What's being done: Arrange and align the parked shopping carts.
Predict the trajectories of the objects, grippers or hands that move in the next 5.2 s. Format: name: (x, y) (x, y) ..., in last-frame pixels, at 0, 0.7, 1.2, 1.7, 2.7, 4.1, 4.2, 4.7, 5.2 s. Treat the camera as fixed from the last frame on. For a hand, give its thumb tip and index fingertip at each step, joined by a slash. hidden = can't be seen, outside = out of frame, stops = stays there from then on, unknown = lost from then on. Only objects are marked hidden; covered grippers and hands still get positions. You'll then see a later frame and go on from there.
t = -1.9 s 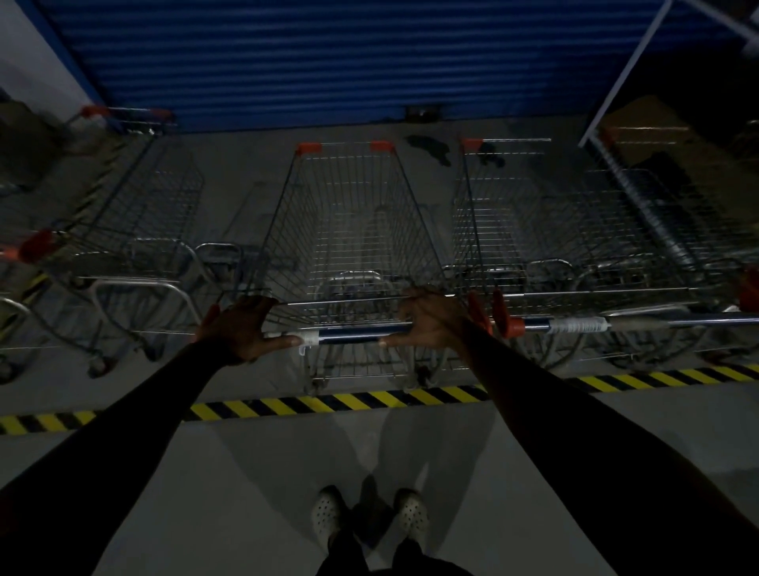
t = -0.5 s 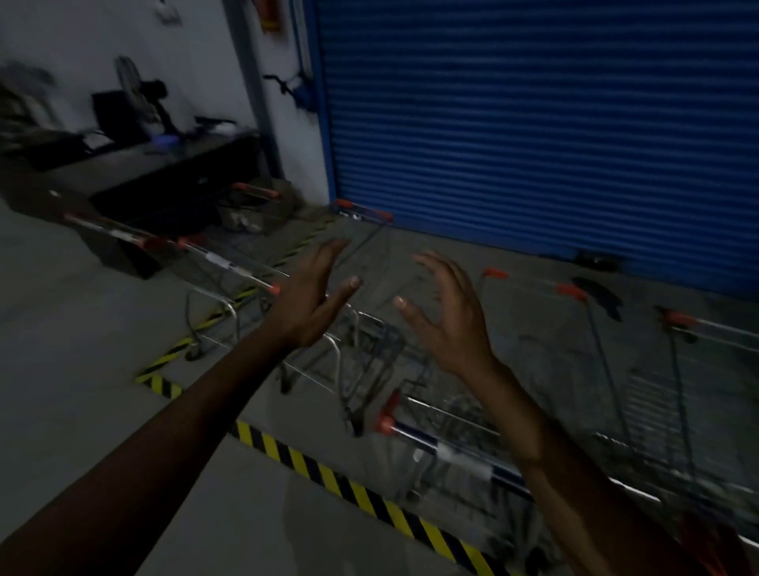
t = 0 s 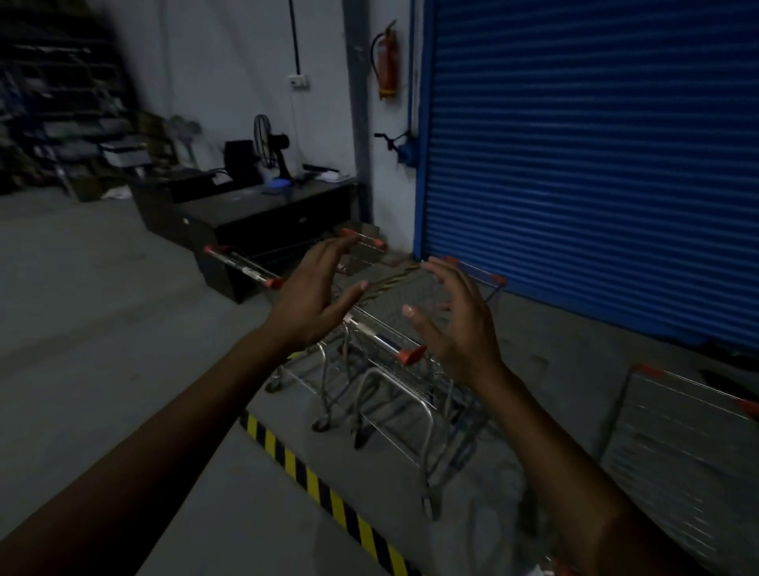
wire shopping cart with red corners and barcode label: (415, 321) (415, 321) (418, 326) (436, 328) (483, 302) (511, 331) (505, 333) (489, 344) (490, 351)
left hand: (366, 279)/(354, 239) (352, 293)/(342, 280) (338, 320)/(343, 289) (345, 309)/(359, 298) (431, 286)/(435, 276) (452, 320)/(456, 305) (443, 322)/(447, 308) (415, 345)/(421, 324) (416, 355)/(420, 338)
right hand: (410, 302)/(423, 261) (370, 299)/(377, 287) (362, 336)/(385, 325) (370, 329)/(397, 321) (462, 302)/(482, 290) (484, 342)/(510, 326) (477, 349)/(503, 330) (446, 364)/(474, 347) (454, 386)/(481, 366)

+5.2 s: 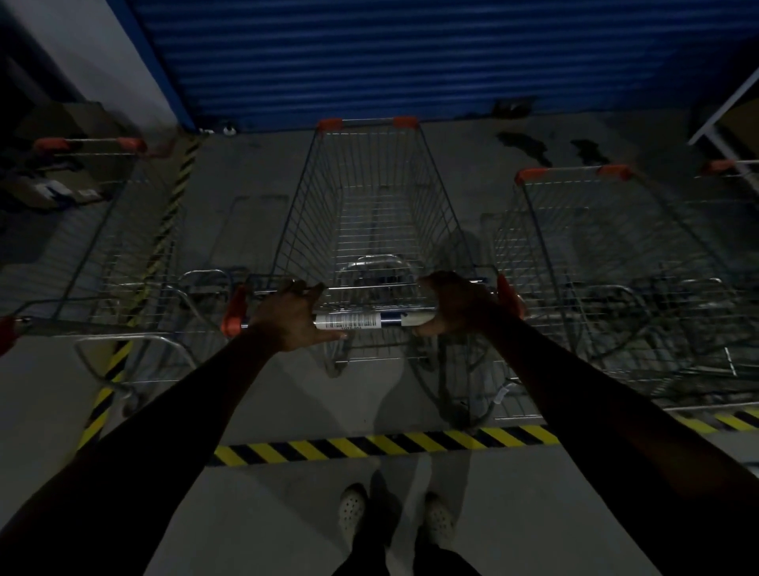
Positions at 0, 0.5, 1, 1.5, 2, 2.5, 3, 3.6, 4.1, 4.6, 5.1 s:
wire shopping cart with red corners and barcode label: (371, 226) (381, 243) (389, 261) (388, 275) (384, 291) (388, 298) (386, 297) (386, 295) (387, 288) (390, 290) (401, 289)
left hand: (351, 334)/(321, 288) (372, 374)/(335, 324) (366, 434)/(337, 356) (381, 483)/(345, 391) (391, 532)/(344, 424) (381, 540)/(342, 438) (383, 539)/(346, 441) (393, 555)/(347, 440) (408, 539)/(357, 433) (407, 545)/(359, 438) (384, 534)/(347, 436)
right hand: (414, 335)/(420, 282) (442, 377)/(444, 312) (433, 441)/(442, 357) (460, 470)/(460, 383) (469, 507)/(466, 413) (467, 532)/(468, 431) (471, 531)/(470, 430) (471, 531)/(468, 429) (481, 510)/(478, 415) (482, 523)/(478, 422) (459, 517)/(458, 432)

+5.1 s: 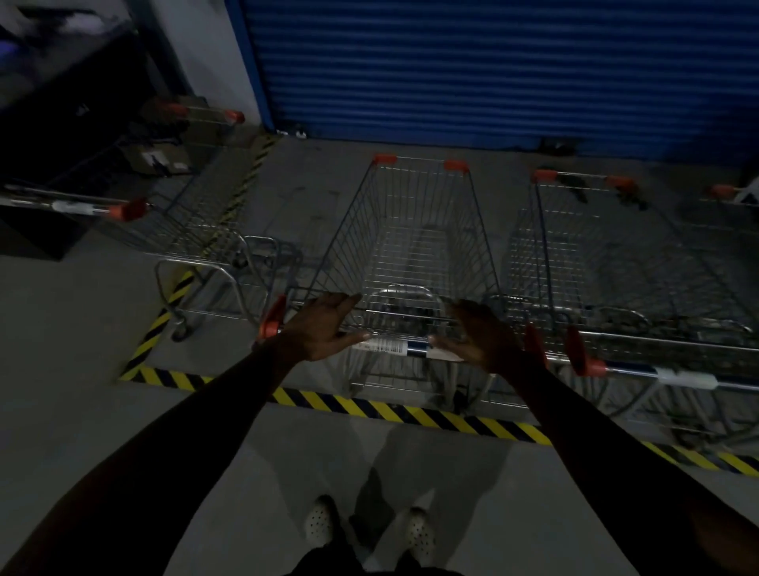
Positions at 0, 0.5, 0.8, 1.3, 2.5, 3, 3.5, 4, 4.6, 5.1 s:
wire shopping cart with red corners and worn handle: (160, 172) (160, 172) (160, 172) (160, 172) (199, 176) (258, 162) (293, 158) (289, 181) (270, 208) (267, 217)
left hand: (372, 331)/(358, 292) (214, 228)/(217, 200) (2, 103)/(5, 60) outside (59, 191)/(72, 166) (149, 157)/(165, 147) (194, 156)/(209, 146) (172, 190)/(193, 175) (120, 239)/(155, 216) (123, 266)/(149, 235)
right hand: (425, 336)/(438, 303) (250, 236)/(293, 201) (12, 111)/(73, 41) outside (134, 199)/(152, 171) (219, 178)/(232, 153) (263, 176)/(274, 152) (253, 214)/(268, 188) (221, 265)/(241, 230) (219, 286)/(241, 246)

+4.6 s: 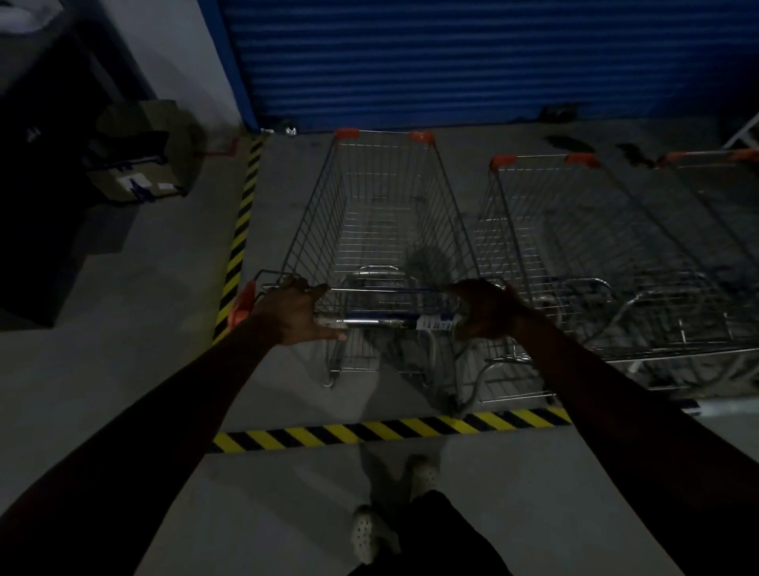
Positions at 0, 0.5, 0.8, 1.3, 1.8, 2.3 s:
wire shopping cart with red corners and worn handle: (379, 235) (394, 255) (409, 270) (419, 288) (409, 296) (408, 297)
left hand: (348, 335)/(327, 284) (369, 372)/(339, 312) (389, 397)/(352, 331) (395, 422)/(356, 352) (378, 434)/(342, 357) (376, 433)/(341, 362)
right hand: (454, 336)/(448, 285) (474, 367)/(464, 307) (493, 387)/(476, 325) (503, 398)/(487, 338) (494, 421)/(473, 353) (495, 418)/(479, 354)

